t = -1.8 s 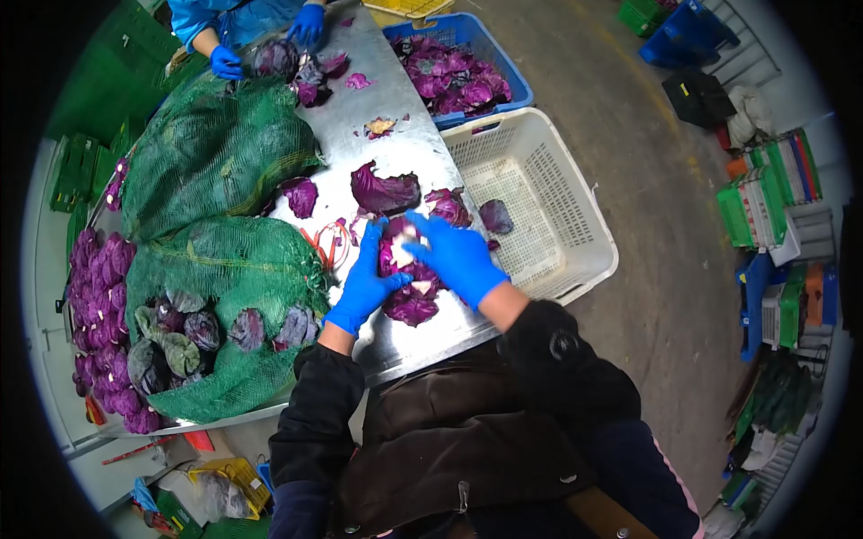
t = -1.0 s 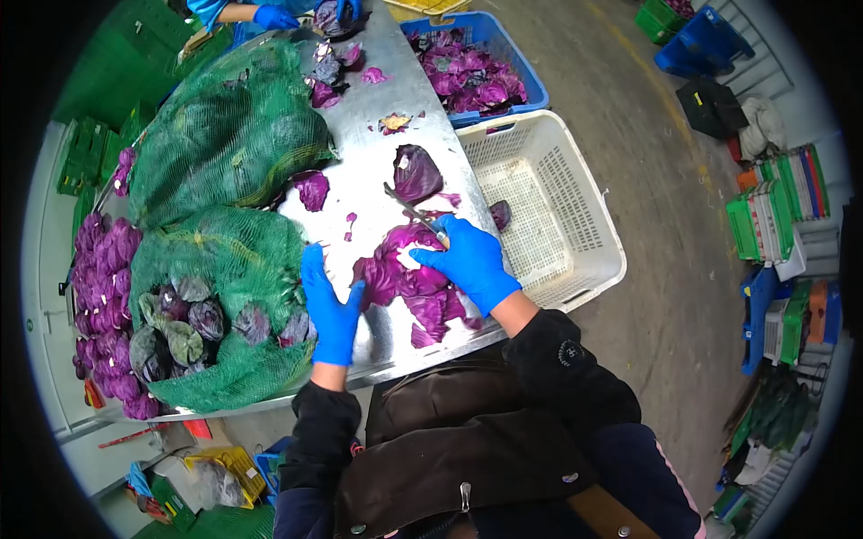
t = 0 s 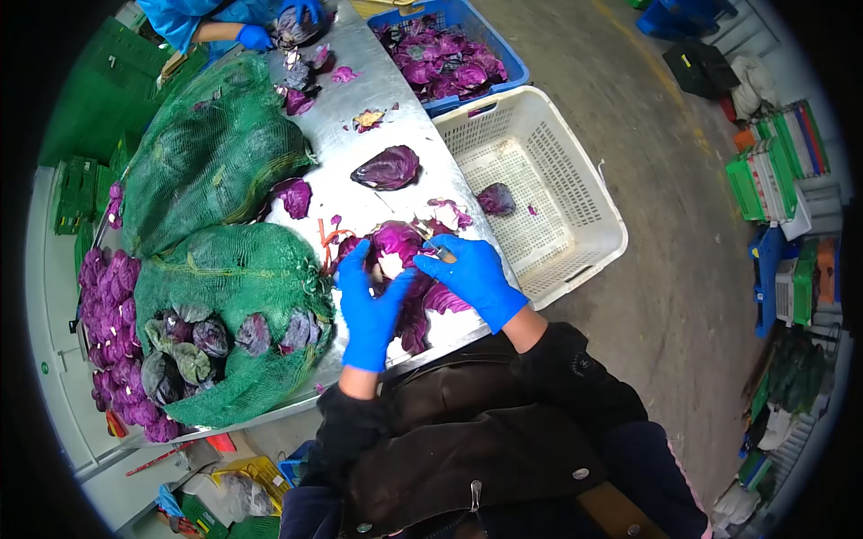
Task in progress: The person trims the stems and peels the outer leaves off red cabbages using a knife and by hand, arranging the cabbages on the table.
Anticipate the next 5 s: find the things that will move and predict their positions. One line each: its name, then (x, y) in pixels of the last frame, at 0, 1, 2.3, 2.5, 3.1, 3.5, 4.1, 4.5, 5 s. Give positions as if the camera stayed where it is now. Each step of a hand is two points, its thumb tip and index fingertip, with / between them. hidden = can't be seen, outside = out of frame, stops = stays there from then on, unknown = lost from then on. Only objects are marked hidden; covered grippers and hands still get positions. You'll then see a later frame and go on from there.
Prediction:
red cabbage: (394, 255) (388, 263) (411, 247) (415, 247) (419, 254) (403, 265) (413, 254) (413, 250) (422, 250)
curved knife with wooden handle: (437, 249) (408, 226) (441, 219) (430, 253) (458, 211) (407, 241) (478, 217) (461, 250) (467, 224)
left hand: (407, 276)/(365, 244) (414, 272)/(348, 240) (432, 276)/(376, 220) (445, 271)/(377, 224) (444, 280)/(374, 238) (385, 273)/(363, 244) (420, 260)/(378, 238) (423, 264)/(386, 221) (432, 274)/(392, 217)
right hand: (416, 263)/(431, 246) (398, 242)/(418, 225) (438, 257)/(461, 209) (443, 274)/(459, 229) (443, 217)/(463, 220) (414, 269)/(429, 215) (460, 217)/(461, 221) (460, 272)/(491, 261) (452, 239)/(481, 237)

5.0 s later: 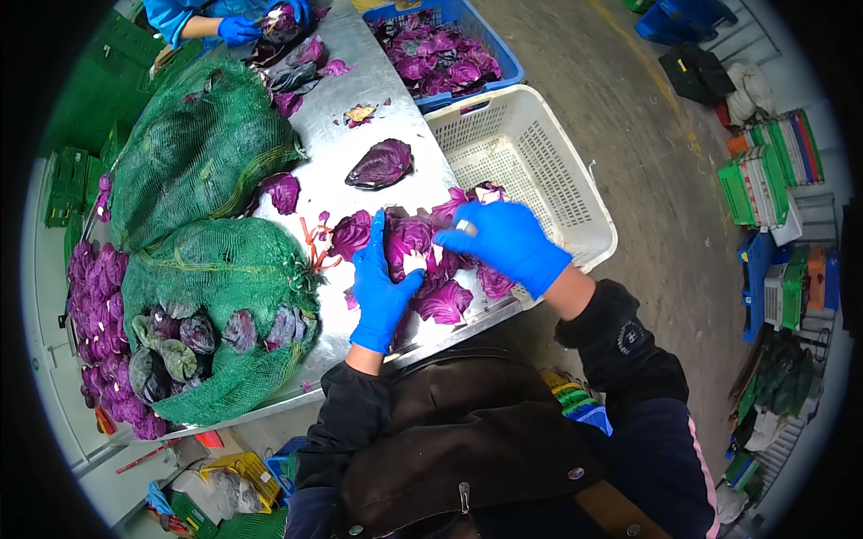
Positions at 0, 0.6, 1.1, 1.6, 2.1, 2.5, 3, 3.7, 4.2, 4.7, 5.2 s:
red cabbage: (410, 251) (413, 249) (419, 254) (405, 296) (369, 303) (344, 285) (311, 291) (112, 368) (98, 375) (102, 384) (102, 384)
curved knife with wooden handle: (456, 225) (462, 247) (460, 226) (423, 269) (472, 195) (453, 187) (384, 278) (404, 224) (404, 253) (396, 253) (409, 224)
left hand: (419, 275)/(380, 216) (418, 267)/(374, 212) (430, 288)/(386, 225) (427, 314)/(382, 275) (380, 336)/(333, 280) (305, 304)/(325, 274) (295, 302)/(324, 269) (97, 393)/(98, 374) (87, 394)/(86, 379) (99, 413)/(105, 403) (159, 375)/(160, 362)
right hand: (441, 241)/(470, 239) (464, 258)/(495, 264) (444, 239)/(454, 186) (421, 303)/(443, 250) (483, 217)/(490, 191) (451, 199)/(455, 190) (404, 277)/(398, 274) (393, 230)/(397, 238) (402, 228)/(403, 237) stops

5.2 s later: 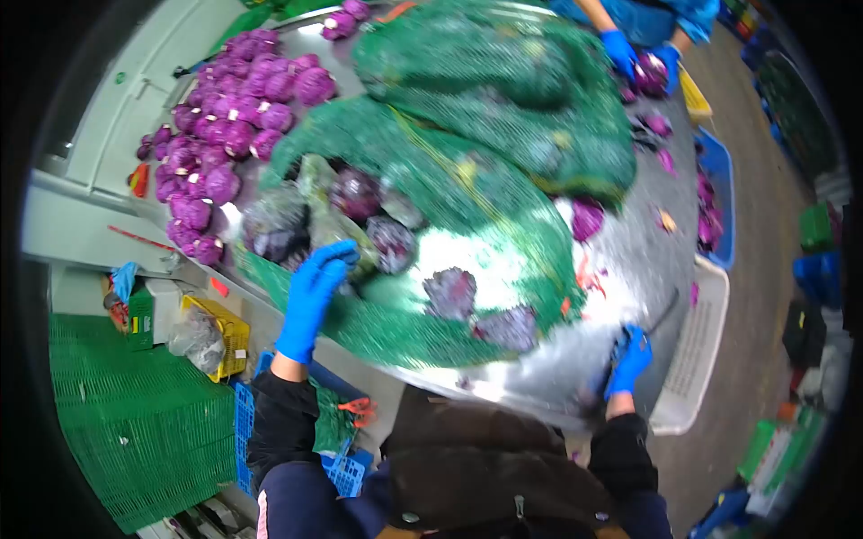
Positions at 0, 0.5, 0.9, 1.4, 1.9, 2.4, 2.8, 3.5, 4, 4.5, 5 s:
red cabbage: (333, 276) (333, 295) (324, 303) (364, 307) (576, 351) (582, 348) (580, 345) (592, 348) (572, 355) (581, 352) (573, 351)
curved knife with wooden handle: (645, 333) (539, 310) (384, 294) (420, 301) (636, 368) (617, 393) (617, 364) (624, 362) (660, 360) (631, 349) (634, 335)
left hand: (340, 263)/(344, 245) (378, 324)/(361, 297) (329, 317)/(287, 295) (377, 346)/(328, 310) (594, 386)/(596, 328) (607, 376)/(608, 319) (609, 363)/(606, 313) (615, 384)/(632, 328) (601, 372)/(592, 316) (601, 385)/(599, 328) (593, 387)/(596, 325)
right hand: (635, 332)/(629, 331) (535, 308)/(530, 302) (379, 318)/(385, 320) (401, 328)/(402, 300) (615, 374)/(616, 365) (613, 397)/(616, 396) (612, 374)/(617, 377) (612, 382)/(630, 351) (655, 364)/(658, 352) (618, 369)/(624, 355) (634, 337)/(634, 331)

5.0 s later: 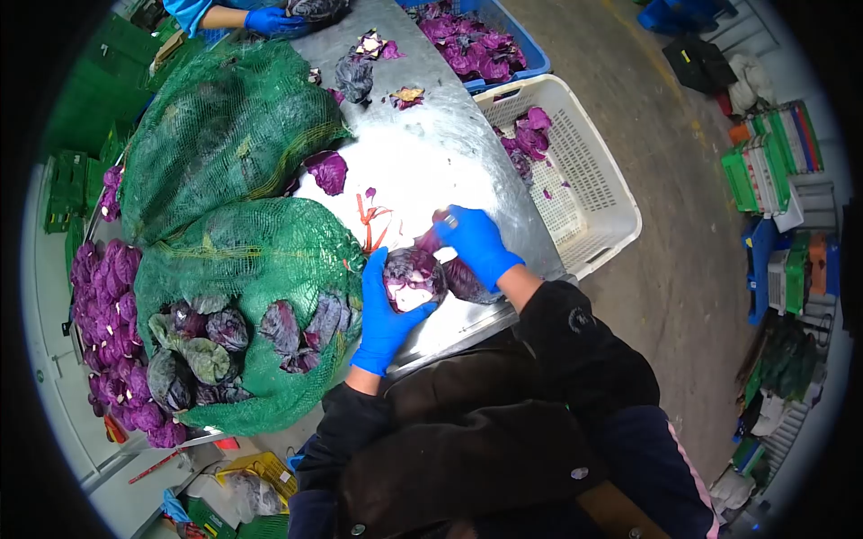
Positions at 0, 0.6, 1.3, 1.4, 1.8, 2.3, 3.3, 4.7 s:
red cabbage: (413, 280) (416, 270) (421, 268) (417, 268) (427, 268) (426, 275) (417, 284) (437, 266)
curved knife with wooden handle: (446, 221) (469, 244) (428, 240) (445, 246) (448, 245) (434, 230) (458, 254) (459, 247)
left hand: (434, 305)/(381, 254) (432, 286)/(382, 243) (450, 294)/(393, 240) (437, 288)/(382, 242) (439, 299)/(389, 237) (445, 301)/(390, 249) (426, 321)/(389, 257) (460, 287)/(402, 239)
right hand: (444, 223)/(447, 215) (461, 247)/(461, 237) (447, 264)/(455, 253) (450, 267)/(455, 258) (440, 260)/(442, 227) (437, 245)/(446, 241) (442, 255)/(439, 258) (461, 274)/(476, 241)

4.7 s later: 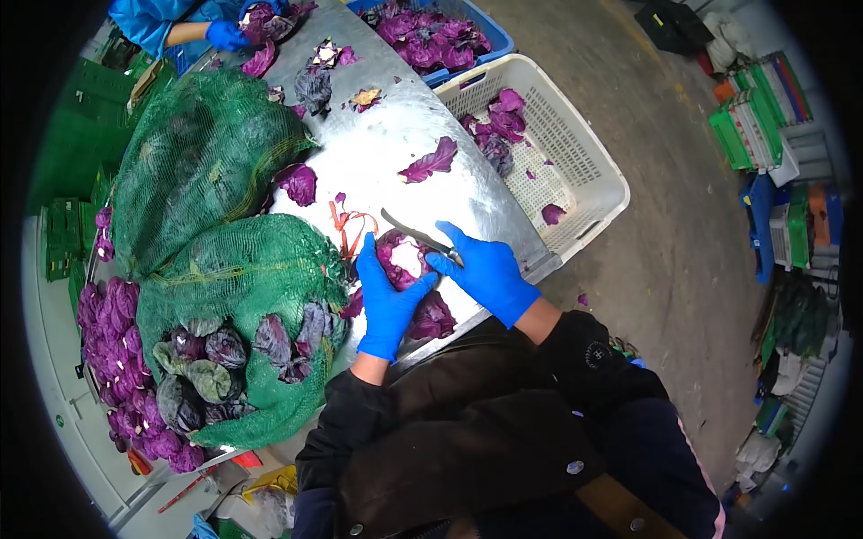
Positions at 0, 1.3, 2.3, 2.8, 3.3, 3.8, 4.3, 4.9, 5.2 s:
red cabbage: (406, 261) (412, 277) (411, 297) (378, 283) (396, 273) (415, 259) (428, 262) (417, 265) (418, 268)
curved knife with wooden handle: (425, 240) (378, 251) (447, 212) (400, 267) (446, 244) (421, 229) (453, 209) (406, 257) (392, 237)
left hand: (433, 280)/(370, 239) (429, 297)/(383, 231) (423, 328)/(386, 260) (397, 302)/(353, 259) (381, 271)/(374, 260) (450, 278)/(388, 225) (452, 287)/(395, 239) (437, 289)/(376, 234) (436, 295)/(378, 231)
right hand: (429, 266)/(443, 231) (409, 258)/(414, 243) (438, 225)/(450, 223) (398, 298)/(423, 284) (421, 255)/(432, 221) (432, 251)/(447, 203) (447, 213)/(459, 224) (422, 281)/(424, 223) (409, 253)/(418, 233)

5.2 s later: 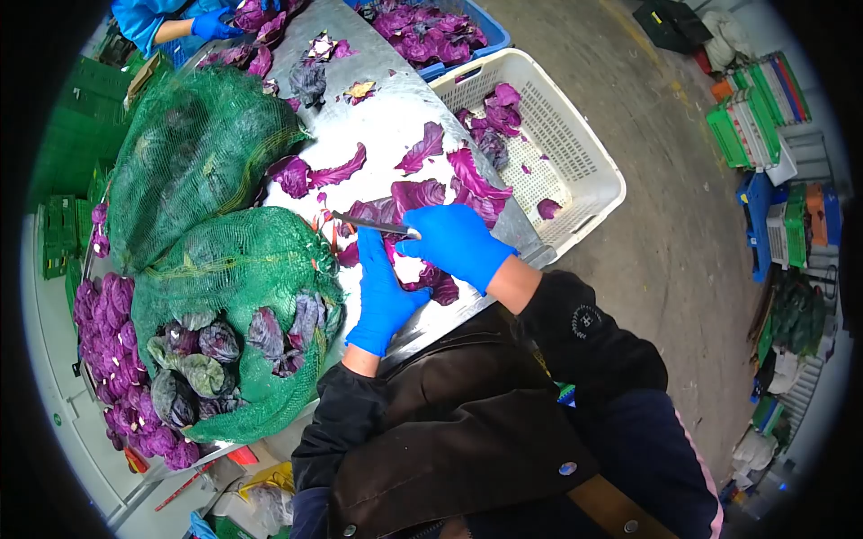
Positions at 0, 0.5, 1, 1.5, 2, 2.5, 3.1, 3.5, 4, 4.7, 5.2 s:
red cabbage: (410, 259) (394, 278) (393, 275) (382, 262) (382, 272) (388, 262) (389, 262) (387, 265) (390, 269) (363, 286) (306, 313)
curved knife with wooden handle: (384, 228) (439, 218) (418, 233) (396, 251) (444, 218) (390, 266) (404, 221) (415, 237) (428, 246) (436, 186) (448, 224)
left hand: (429, 287)/(371, 222) (413, 311)/(353, 259) (405, 296)/(357, 234) (390, 267)/(362, 246) (375, 266)/(354, 252) (362, 251)/(367, 255) (374, 256)/(363, 252) (378, 261)/(365, 249) (376, 270)/(363, 251) (347, 304)/(343, 261) (295, 319)/(323, 278)
right hand: (401, 243)/(411, 224) (417, 231)/(431, 190) (410, 249)/(421, 241) (397, 286)/(416, 245) (435, 260)/(426, 239) (405, 281)/(422, 227) (413, 241)/(425, 237) (409, 247)/(419, 244) (427, 261)/(439, 257) (446, 205)/(453, 188) (424, 209)/(422, 210)

